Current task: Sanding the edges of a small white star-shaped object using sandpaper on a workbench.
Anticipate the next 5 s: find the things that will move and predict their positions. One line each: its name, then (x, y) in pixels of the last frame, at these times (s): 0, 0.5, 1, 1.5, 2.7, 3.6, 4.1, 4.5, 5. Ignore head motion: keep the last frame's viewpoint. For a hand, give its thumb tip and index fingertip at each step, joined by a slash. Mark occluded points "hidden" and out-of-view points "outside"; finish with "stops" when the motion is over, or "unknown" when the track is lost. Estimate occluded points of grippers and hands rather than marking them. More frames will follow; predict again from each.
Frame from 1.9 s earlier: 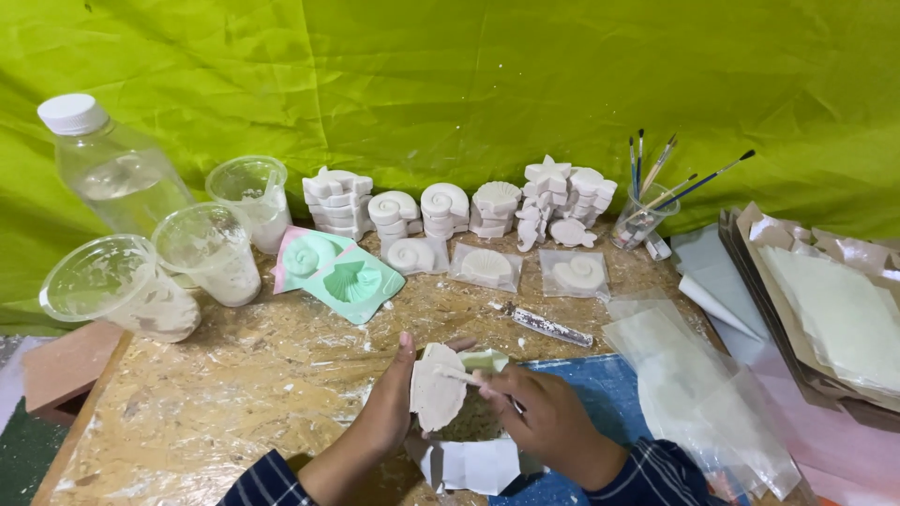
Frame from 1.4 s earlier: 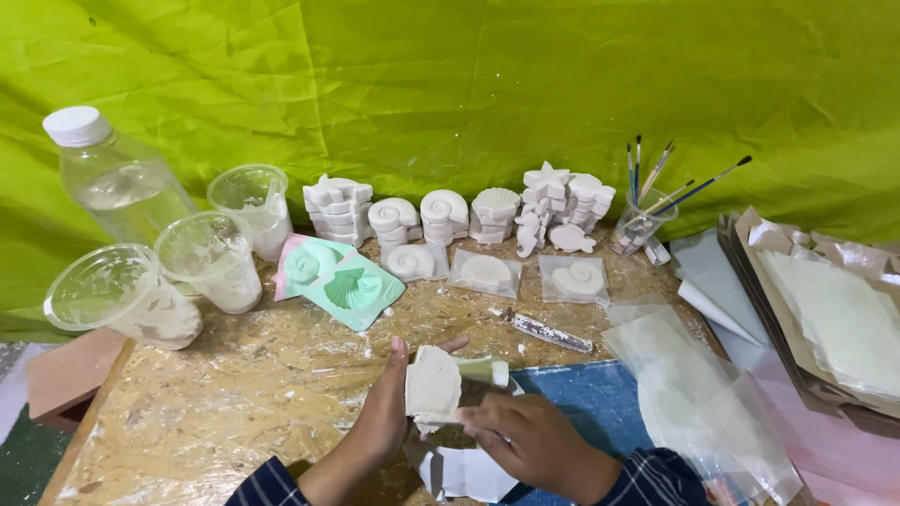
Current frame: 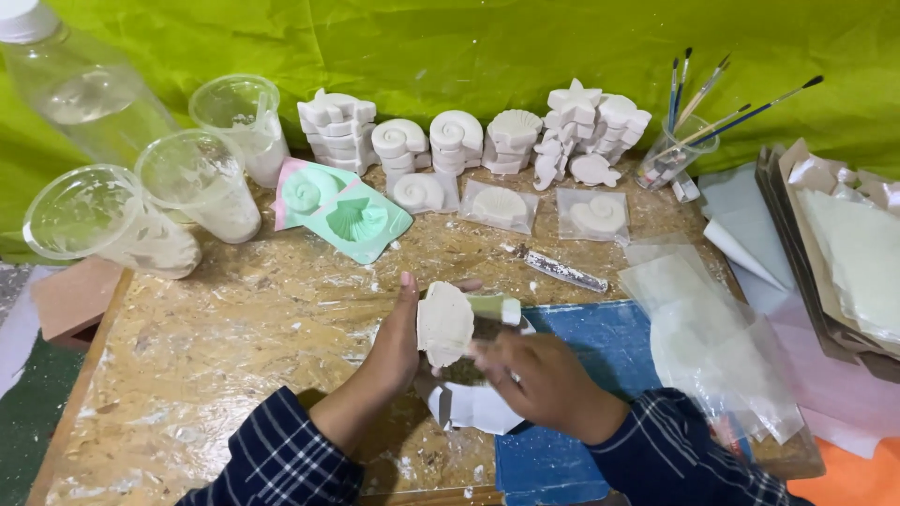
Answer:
white plaster seashell cast: (444, 323) (440, 322) (447, 314) (454, 304) (453, 292) (436, 288) (446, 289) (445, 289) (474, 322)
thin white sanding stick: (475, 353) (477, 330) (527, 262) (533, 251) (559, 327) (570, 272) (586, 236) (564, 253) (510, 302)
left hand: (407, 278)/(482, 291) (401, 276)/(479, 286) (410, 276)/(467, 272) (472, 324)/(460, 274) (461, 309)/(447, 282) (455, 303)/(443, 282) (463, 305)/(453, 290) (454, 303)/(449, 274) (473, 326)/(483, 279)
right hand: (484, 367)/(472, 347) (494, 349)/(489, 329) (544, 284)/(538, 260) (538, 263)/(532, 240) (562, 337)/(546, 320) (574, 268)/(559, 239) (589, 259)/(562, 228) (563, 273)/(575, 276) (531, 307)/(514, 285)

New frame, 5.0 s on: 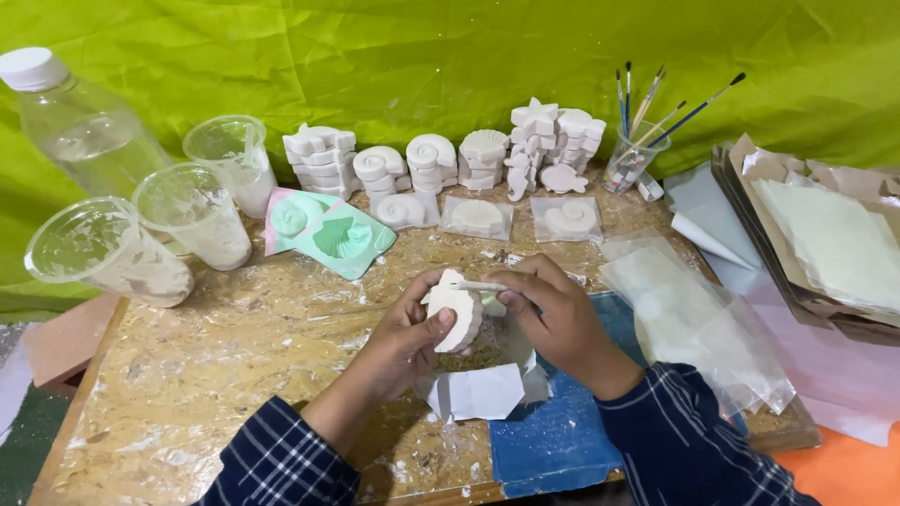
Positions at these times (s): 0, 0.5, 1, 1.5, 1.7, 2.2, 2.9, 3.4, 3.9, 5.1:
white plaster seashell cast: (454, 311) (446, 301) (447, 302) (431, 287) (430, 286) (430, 289) (419, 287) stops
thin white sanding stick: (485, 287) (476, 288) (476, 281) (459, 296) (461, 293) (466, 287) (448, 310) (452, 308) (449, 316) (442, 323)
left hand: (451, 310)/(460, 273) (441, 297)/(444, 268) (442, 296)/(443, 270) (429, 286)/(422, 257) (428, 288)/(417, 259) (430, 287)/(418, 259) (424, 279)/(408, 267) (420, 280)/(403, 271) (419, 278)/(402, 273) (420, 281)/(403, 279)
right hand: (505, 289)/(487, 271) (499, 296)/(480, 278) (501, 290)/(484, 273) (486, 301)/(471, 287) (487, 299)/(470, 282) (491, 296)/(476, 279) (479, 318)/(457, 301) (473, 331)/(461, 302) (471, 337)/(458, 312) (464, 341)/(451, 320)

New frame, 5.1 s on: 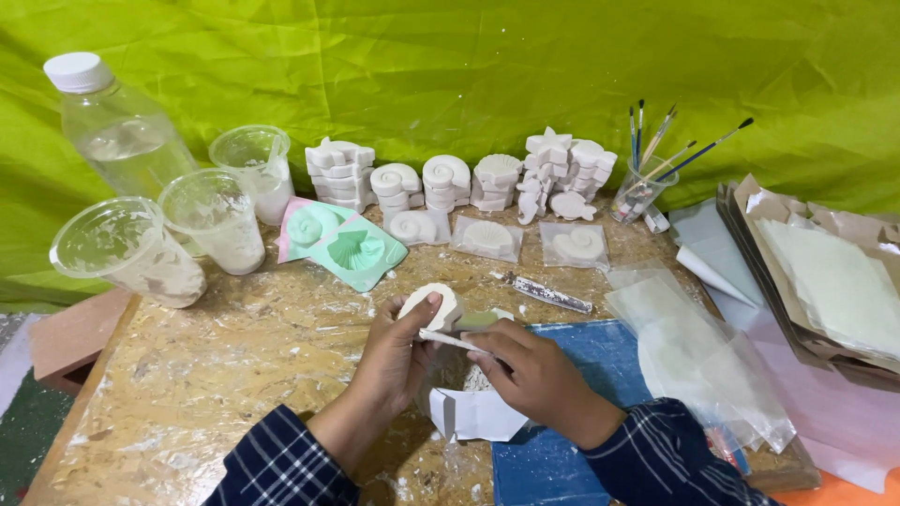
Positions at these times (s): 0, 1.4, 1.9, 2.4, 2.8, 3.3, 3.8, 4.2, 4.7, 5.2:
white plaster seashell cast: (432, 308) (446, 313) (444, 313) (446, 319) (446, 317) (446, 310) (447, 311) (443, 314) stops
thin white sanding stick: (454, 342) (460, 339) (458, 344) (481, 322) (451, 355) (472, 326) (461, 342) (473, 327) (480, 327) (463, 338)
left hand: (435, 299)/(417, 296) (439, 302)/(441, 305) (433, 297)/(444, 299) (441, 303)/(447, 302) (440, 303)/(454, 306) (440, 307)/(445, 302) (443, 306)/(442, 301) (439, 308)/(434, 302) (439, 306)/(424, 300) (440, 303)/(426, 303)
right hand: (476, 360)/(464, 339) (482, 356)/(473, 341) (480, 357)/(470, 338) (493, 339)/(487, 322) (475, 369)/(467, 356) (490, 347)/(481, 328) (485, 360)/(477, 343) (490, 351)/(483, 333) (492, 349)/(487, 330) (483, 359)/(474, 338)

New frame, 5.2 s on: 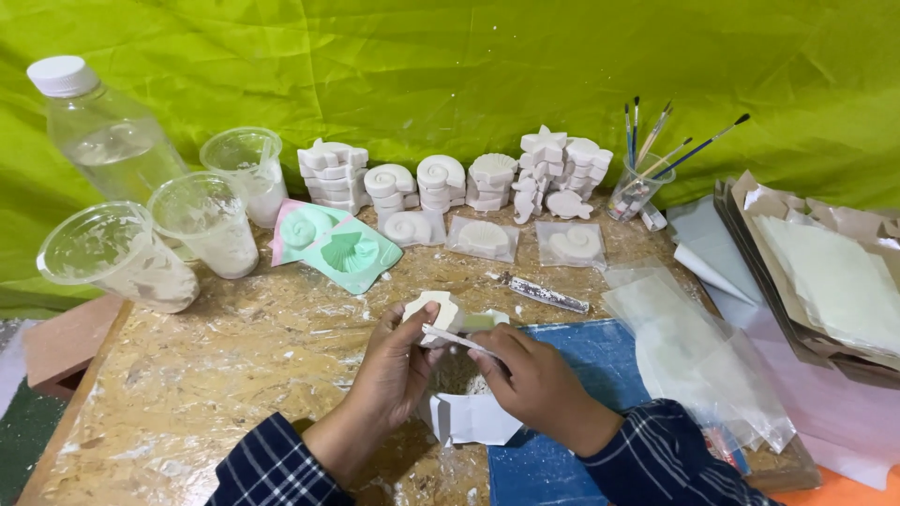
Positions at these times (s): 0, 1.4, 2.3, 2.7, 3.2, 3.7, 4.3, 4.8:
thin white sanding stick: (457, 340) (462, 330) (460, 335) (463, 330) (459, 336) (484, 319) (451, 343) (467, 336)
right hand: (478, 361)/(469, 340) (478, 355)/(470, 333) (477, 357)/(470, 338) (482, 353)/(477, 334) (476, 356)/(470, 338) (492, 344)/(491, 325) (474, 361)/(466, 340) (481, 353)/(471, 335)

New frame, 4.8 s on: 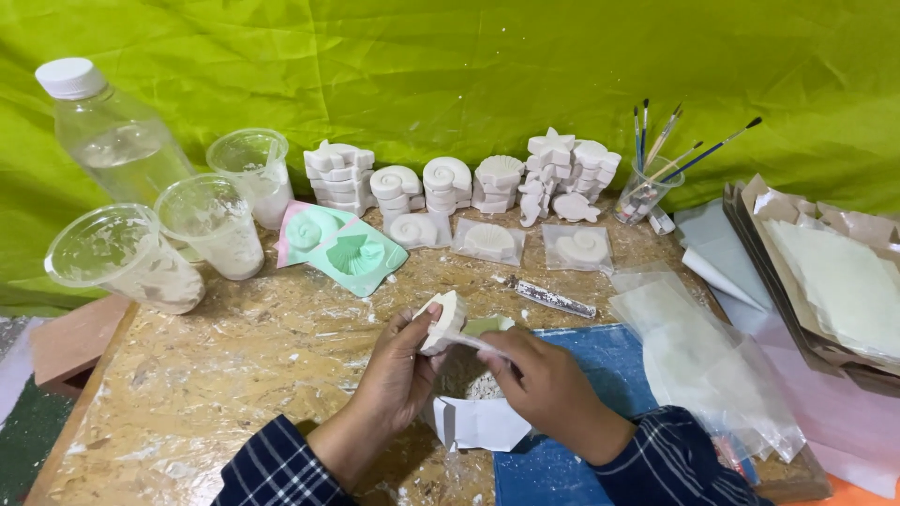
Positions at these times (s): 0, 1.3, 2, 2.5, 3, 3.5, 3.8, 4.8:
thin white sanding stick: (474, 343) (476, 333) (471, 340) (453, 354) (469, 335) (474, 340) stops
left hand: (436, 310)/(429, 309) (439, 313)/(430, 309) (442, 311)/(431, 309) (435, 316)/(448, 314) (440, 317)/(443, 294) (447, 318)/(449, 309) stops

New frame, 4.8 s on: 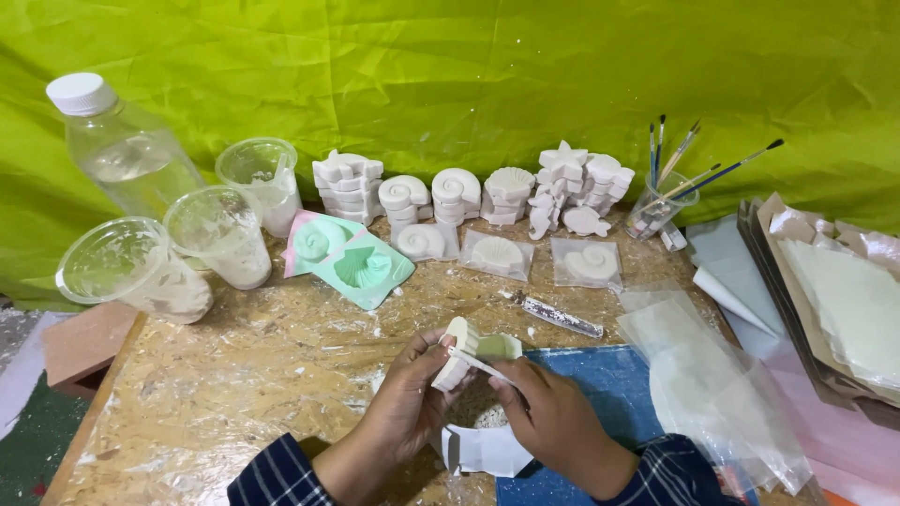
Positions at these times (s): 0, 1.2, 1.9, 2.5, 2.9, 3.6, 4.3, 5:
thin white sanding stick: (481, 365) (468, 379) (471, 381) (497, 361) (482, 368) (497, 360) (494, 365) (490, 370)

